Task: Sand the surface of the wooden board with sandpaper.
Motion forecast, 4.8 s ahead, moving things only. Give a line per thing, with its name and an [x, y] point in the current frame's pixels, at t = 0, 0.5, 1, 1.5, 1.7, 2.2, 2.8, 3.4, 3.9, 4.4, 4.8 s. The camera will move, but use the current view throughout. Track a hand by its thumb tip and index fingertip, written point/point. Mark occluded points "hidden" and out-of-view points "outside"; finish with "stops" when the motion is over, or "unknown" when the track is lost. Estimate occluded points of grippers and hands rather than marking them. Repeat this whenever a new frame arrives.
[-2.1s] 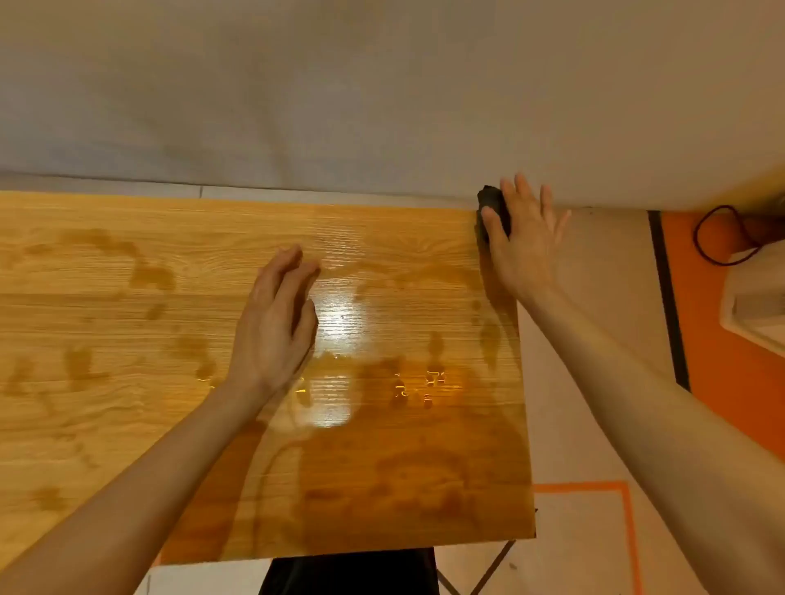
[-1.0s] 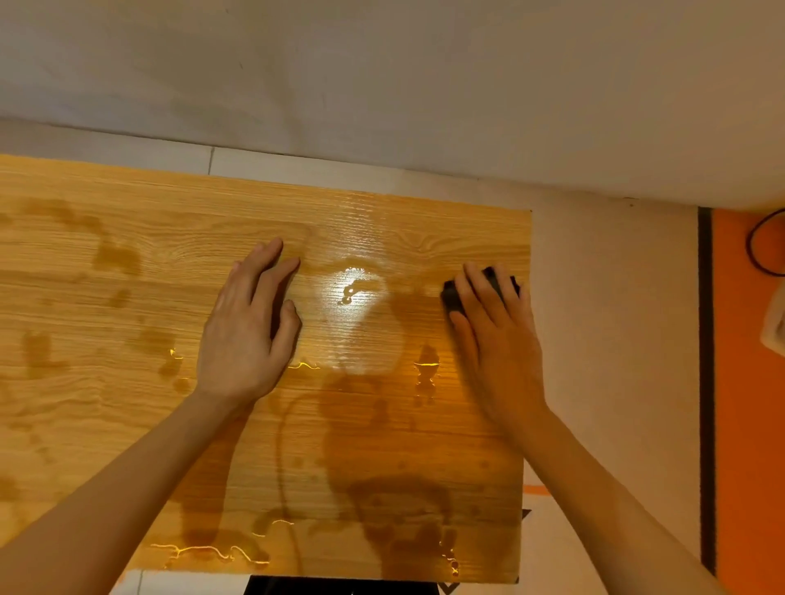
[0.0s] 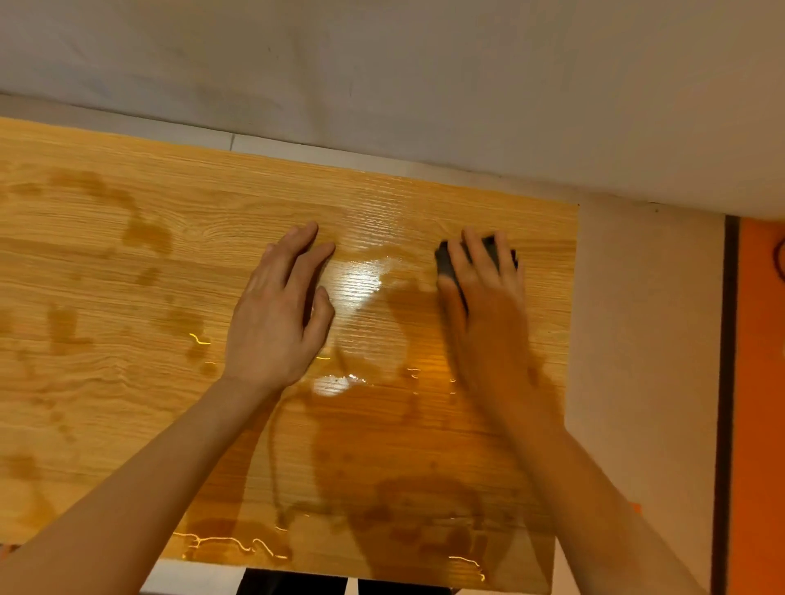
folded black sandpaper pad: [475, 264] [432, 260] [401, 290] [373, 321] [379, 214] [417, 289] [458, 322] [536, 390] [514, 401] [456, 413] [367, 425]
left hand: [323, 288]/[324, 245] [319, 286]/[324, 244] [263, 301]/[260, 254] [263, 308]/[258, 257] [261, 307]/[257, 257] [262, 308]/[259, 260] [260, 308]/[257, 257] [260, 306]/[256, 259] [260, 307]/[259, 260] [264, 317]/[261, 268] [258, 434]/[252, 375]
right hand: [446, 274]/[454, 236] [408, 266]/[417, 230] [376, 302]/[386, 261] [347, 335]/[360, 293] [351, 217]/[367, 184] [391, 296]/[405, 260] [435, 330]/[451, 298] [518, 381]/[549, 351] [492, 403]/[513, 367] [432, 420]/[454, 382] [330, 436]/[360, 388]

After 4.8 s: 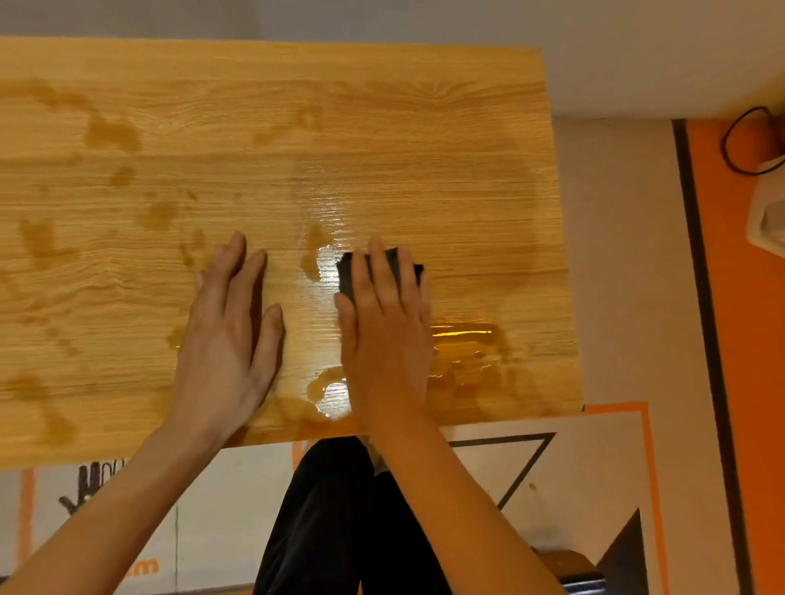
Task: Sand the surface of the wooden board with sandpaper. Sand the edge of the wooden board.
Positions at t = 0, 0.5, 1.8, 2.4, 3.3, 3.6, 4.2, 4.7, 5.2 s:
folded black sandpaper pad: [379, 280] [406, 308] [358, 382] [365, 420] [432, 426] [455, 428] [576, 379] [563, 261] [564, 220]
left hand: [271, 307]/[253, 255] [270, 301]/[252, 249] [271, 304]/[252, 252] [269, 304]/[251, 249] [272, 309]/[254, 252] [273, 312]/[255, 252] [279, 286]/[255, 229] [282, 241]/[252, 189] [284, 241]/[255, 188]
right hand: [345, 292]/[365, 250] [372, 319]/[390, 276] [324, 396]/[347, 355] [331, 419]/[367, 384] unknown

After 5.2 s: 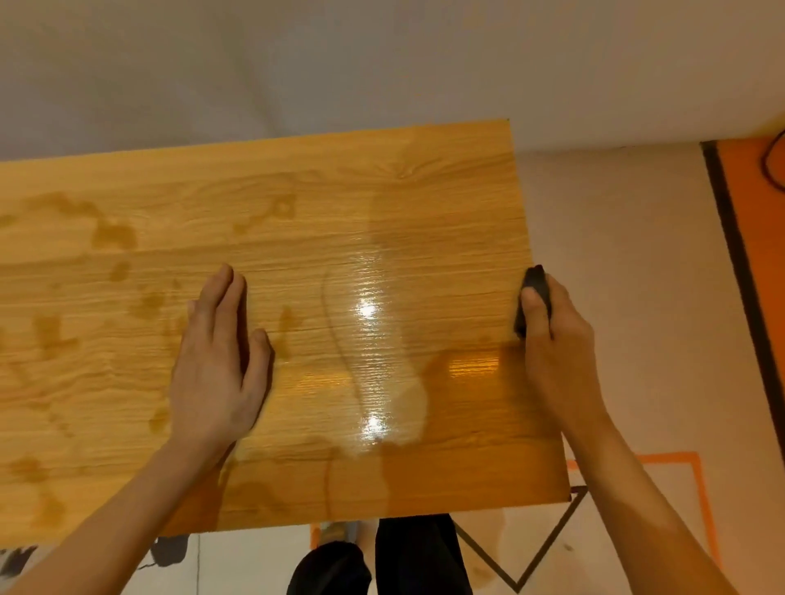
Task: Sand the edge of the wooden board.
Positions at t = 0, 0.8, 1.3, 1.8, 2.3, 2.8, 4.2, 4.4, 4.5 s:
folded black sandpaper pad: [534, 298] [522, 253] [465, 114] [374, 127] [425, 125] [172, 148] [195, 159] [192, 258] [193, 282]
left hand: [257, 327]/[234, 277] [259, 326]/[234, 278] [256, 324]/[235, 272] [186, 282]/[152, 238] [188, 282]/[152, 233] [190, 281]/[151, 234] [99, 324]/[84, 278] [100, 323]/[86, 277] [104, 321]/[87, 276]
right hand: [530, 287]/[517, 274] [517, 242]/[511, 231] [467, 105]/[463, 104] [374, 98]/[390, 125] [425, 99]/[433, 124] [163, 126]/[196, 155] [169, 166]/[180, 131] [172, 281]/[177, 247] [166, 305]/[178, 274]

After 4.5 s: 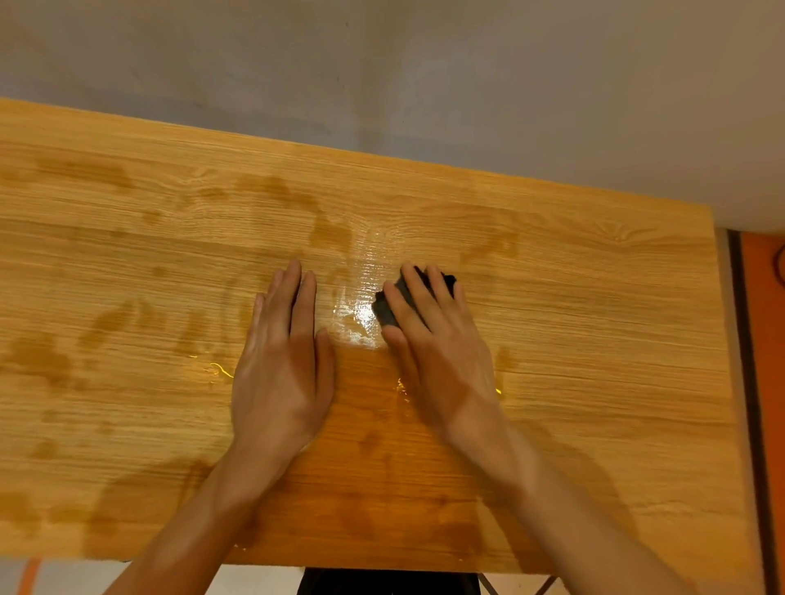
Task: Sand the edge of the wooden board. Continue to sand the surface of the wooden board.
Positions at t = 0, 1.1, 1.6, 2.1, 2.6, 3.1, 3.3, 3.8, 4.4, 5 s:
folded black sandpaper pad: [413, 301] [470, 303] [508, 241] [539, 262] [389, 310] [588, 361] [414, 351] [567, 415] [567, 453] [482, 455]
left hand: [319, 324]/[302, 272] [320, 324]/[300, 271] [317, 324]/[299, 270] [302, 336]/[280, 277] [274, 359]/[253, 302] [273, 357]/[251, 301] [274, 357]/[251, 302] [270, 358]/[249, 304] [268, 357]/[248, 302] [269, 358]/[254, 304]
right hand: [389, 320]/[388, 286] [447, 319]/[447, 282] [489, 244]/[497, 213] [524, 263]/[526, 233] [361, 322]/[371, 277] [576, 361]/[574, 326] [388, 365]/[396, 325] [552, 407]/[559, 373] [553, 446]/[571, 411] [461, 454]/[473, 410]

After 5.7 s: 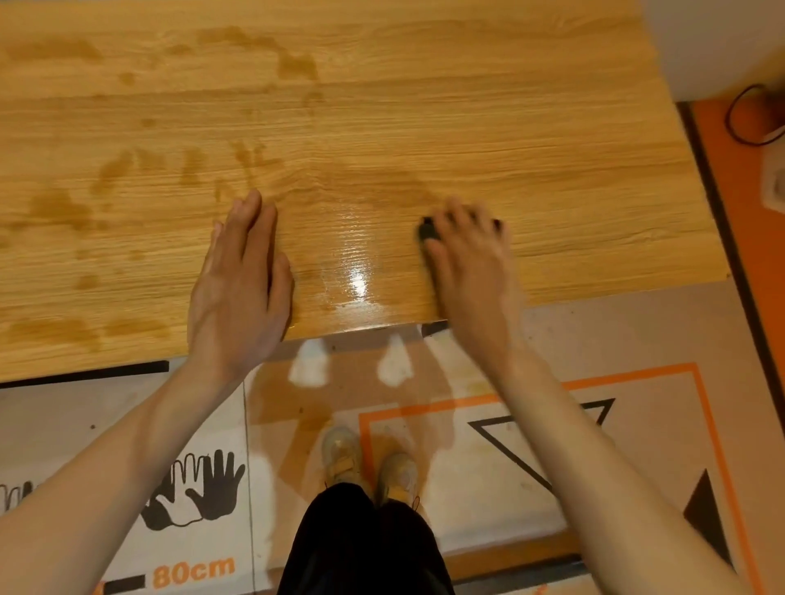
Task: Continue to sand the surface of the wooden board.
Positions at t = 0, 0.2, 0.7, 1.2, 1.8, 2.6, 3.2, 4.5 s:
folded black sandpaper pad: [457, 242] [592, 254] [369, 271] [448, 278] [456, 307] [322, 335] [281, 330] [313, 271]
left hand: [277, 251]/[262, 205] [277, 251]/[261, 205] [271, 249]/[263, 203] [272, 252]/[262, 206] [214, 255]/[223, 206] [214, 260]/[223, 213] [147, 246]/[148, 196] [146, 247]/[153, 199]
right hand: [434, 241]/[436, 219] [584, 241]/[590, 216] [342, 288]/[347, 254] [422, 277]/[439, 249] [438, 300]/[493, 306] [298, 330]/[372, 335] [248, 334]/[282, 296] [282, 265]/[292, 231]

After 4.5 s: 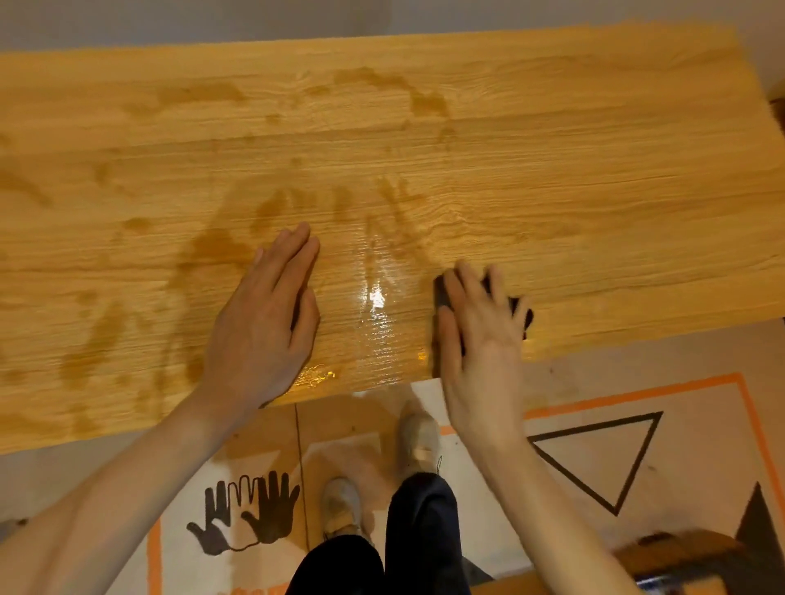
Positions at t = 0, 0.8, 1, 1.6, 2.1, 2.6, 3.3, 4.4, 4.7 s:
folded black sandpaper pad: [478, 307] [425, 339] [378, 229] [420, 213] [452, 225] [492, 200] [520, 143] [424, 94] [407, 76]
left hand: [308, 285]/[308, 237] [309, 287]/[300, 235] [311, 287]/[300, 238] [311, 287]/[300, 239] [309, 288]/[299, 238] [263, 171]/[248, 127] stops
right hand: [450, 302]/[449, 267] [397, 367]/[375, 341] [350, 246]/[338, 230] [399, 218]/[386, 202] [431, 224]/[421, 207] [472, 201]/[472, 172] [513, 131]/[520, 118] [406, 92]/[406, 73] [384, 71]/[389, 48]

